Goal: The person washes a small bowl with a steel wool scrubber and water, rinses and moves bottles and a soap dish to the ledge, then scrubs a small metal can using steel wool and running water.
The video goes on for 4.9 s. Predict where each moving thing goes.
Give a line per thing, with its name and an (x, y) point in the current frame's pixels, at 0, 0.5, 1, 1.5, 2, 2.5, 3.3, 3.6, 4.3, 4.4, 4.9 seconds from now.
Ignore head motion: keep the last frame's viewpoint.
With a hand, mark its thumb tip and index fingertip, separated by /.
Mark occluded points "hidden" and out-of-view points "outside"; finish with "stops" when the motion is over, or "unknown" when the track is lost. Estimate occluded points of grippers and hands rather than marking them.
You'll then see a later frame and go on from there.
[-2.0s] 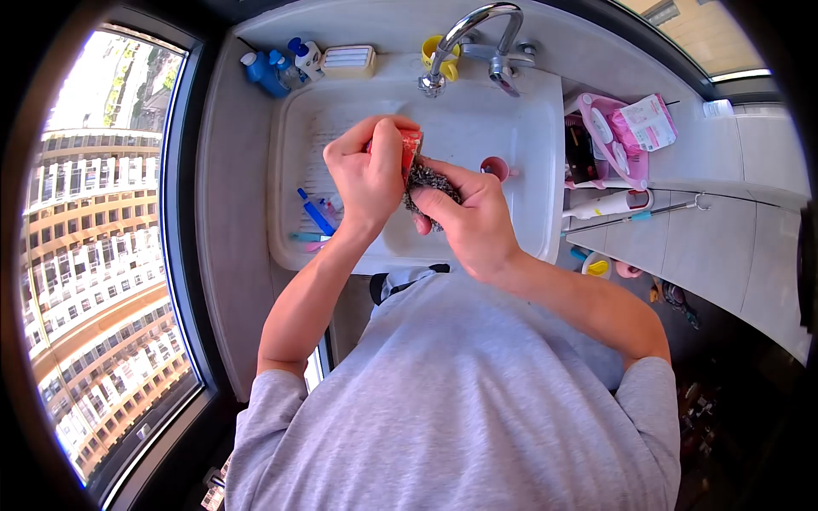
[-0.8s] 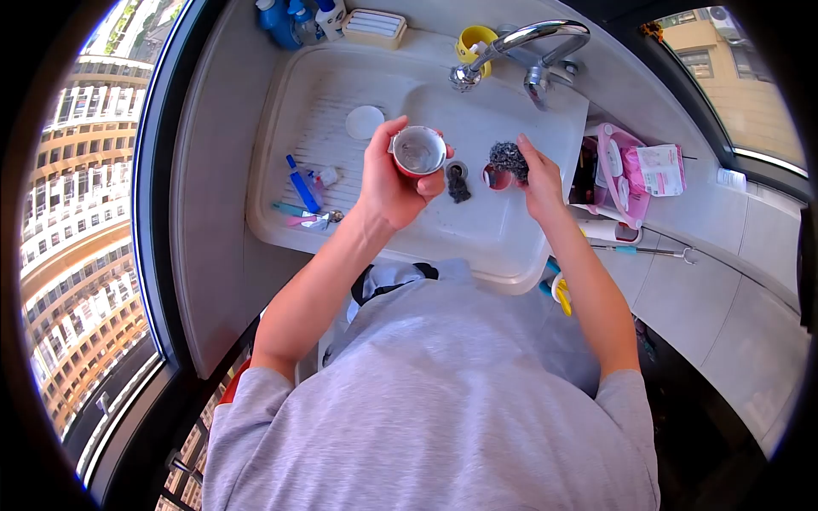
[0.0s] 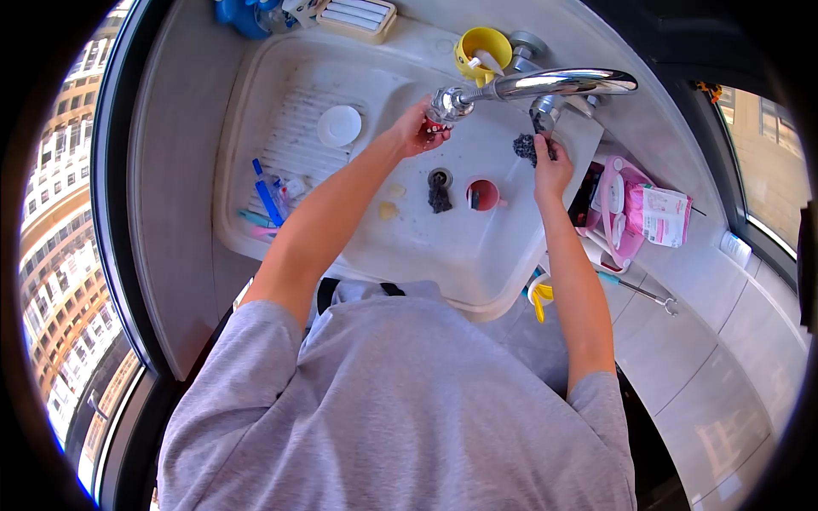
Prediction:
small red metal can with white interior: (435, 125) (425, 116) (428, 119) (428, 114) (407, 106) (414, 101) (428, 111) (426, 109) (437, 120) (437, 118) (434, 150)
steel wool scrubber: (525, 148) (496, 136) (451, 120) (382, 103) stops
chrome faucet with flexible spray head: (449, 105) (449, 105) (449, 105) (451, 101) (440, 75) (440, 96) (462, 113) (462, 113) (457, 112) (459, 117) (451, 118)
left hand: (438, 99)/(451, 114) (432, 99)/(423, 98) (432, 98)/(431, 105) (435, 104)/(422, 108) (420, 94)/(412, 97) (421, 84)/(415, 88) (428, 90)/(428, 99) (424, 88)/(427, 96) (434, 98)/(443, 104) (437, 99)/(445, 105) (430, 128)/(440, 133)
right hand: (535, 137)/(543, 139) (454, 113)/(459, 113) (451, 122)/(460, 119) (443, 124)/(476, 89) (441, 89)/(457, 68) (439, 106)/(457, 81) (438, 117)/(440, 103) (448, 102)/(450, 96) (441, 117)/(457, 88) (433, 119)/(454, 95) (427, 120)/(450, 99)

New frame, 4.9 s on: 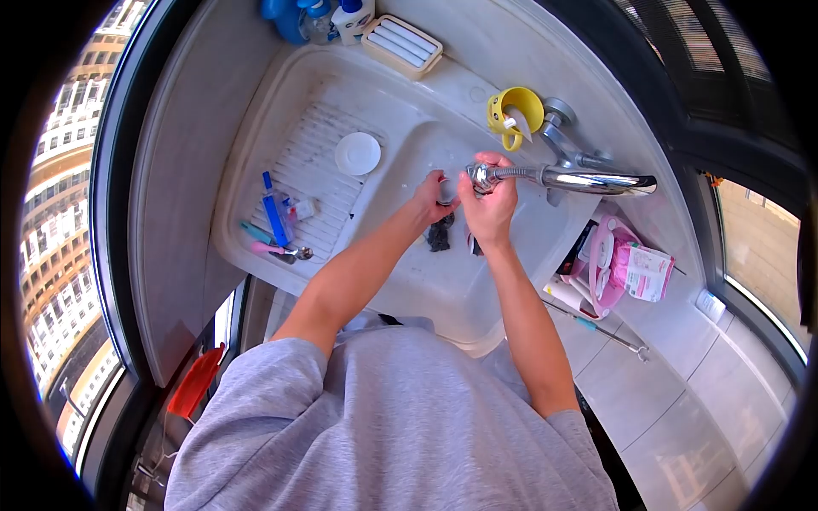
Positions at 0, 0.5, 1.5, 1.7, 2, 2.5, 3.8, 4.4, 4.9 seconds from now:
small red metal can with white interior: (445, 192) (435, 186) (454, 159) (437, 158) (453, 161) (400, 185) (392, 273) (383, 276) (411, 287)
steel wool scrubber: (444, 220) (444, 220) (444, 220) (444, 220) (444, 220) (450, 214) (450, 232) (464, 303) (457, 330)
small dark steel wool clump: (438, 238) (438, 238) (438, 238) (438, 238) (438, 238) hidden hidden (427, 254) (440, 283)
left hand: (444, 170)/(453, 176) (435, 160)/(440, 171) (464, 147)/(457, 145) (442, 136)/(440, 140) (459, 140)/(466, 147) (397, 160)/(415, 174) (405, 222)/(427, 259) (378, 242)/(405, 247) (417, 262)/(441, 265)
right hand: (459, 174)/(483, 158) (455, 186)/(475, 159) (487, 162)/(482, 151) (457, 142)/(454, 136) (514, 183)/(518, 181) (428, 227)/(430, 207) (437, 223)/(450, 214) (468, 262)/(481, 244) (467, 279)/(475, 252)

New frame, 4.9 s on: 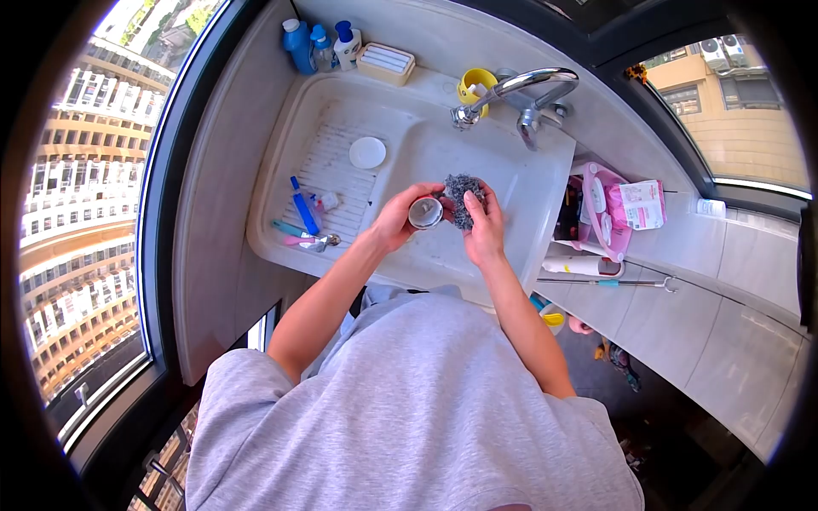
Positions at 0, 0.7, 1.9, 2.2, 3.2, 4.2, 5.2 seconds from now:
small red metal can with white interior: (426, 212) (436, 232) (413, 202) (423, 193) (428, 196) (455, 185) (448, 194)
steel wool scrubber: (464, 199) (478, 183) (417, 215) (425, 205) (469, 200) stops
left hand: (426, 186)/(446, 190) (448, 225)/(445, 235) (405, 177)/(417, 184) (419, 167)/(426, 172) (425, 170)/(433, 181) (447, 158)/(454, 165) (446, 167)/(451, 176)
right hand: (469, 193)/(471, 179) (479, 178)/(481, 168) (422, 243)/(419, 206) (421, 231)/(411, 194) (476, 220)/(468, 194) (457, 209)/(465, 202) (459, 209)/(470, 201)

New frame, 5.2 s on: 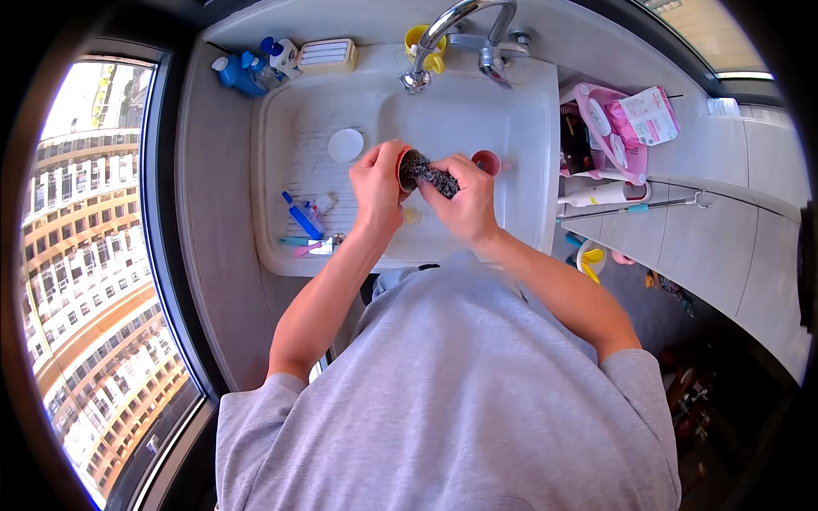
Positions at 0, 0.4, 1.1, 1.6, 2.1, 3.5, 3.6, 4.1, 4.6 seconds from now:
small red metal can with white interior: (408, 170) (407, 168) (382, 188) (395, 179) (397, 174) (397, 180) stops
steel wool scrubber: (429, 175) (428, 191) (479, 171) (419, 208) (421, 190) (423, 181) (424, 195) (425, 177) (420, 197)
left hand: (395, 143)/(406, 150) (393, 134)/(405, 144) (353, 142)/(398, 151) (370, 152)/(400, 148) (376, 142)/(396, 145) (391, 149)/(400, 162) (394, 152)/(400, 166) (393, 158)/(395, 171) (398, 162)/(392, 175)
right hand: (423, 182)/(433, 170) (420, 196)/(427, 184) (471, 177)/(481, 161) (402, 218)/(412, 199) (412, 200)/(419, 183) (429, 193)/(428, 175) (426, 199)/(422, 180) (429, 197)/(429, 182) (424, 208)/(425, 193)

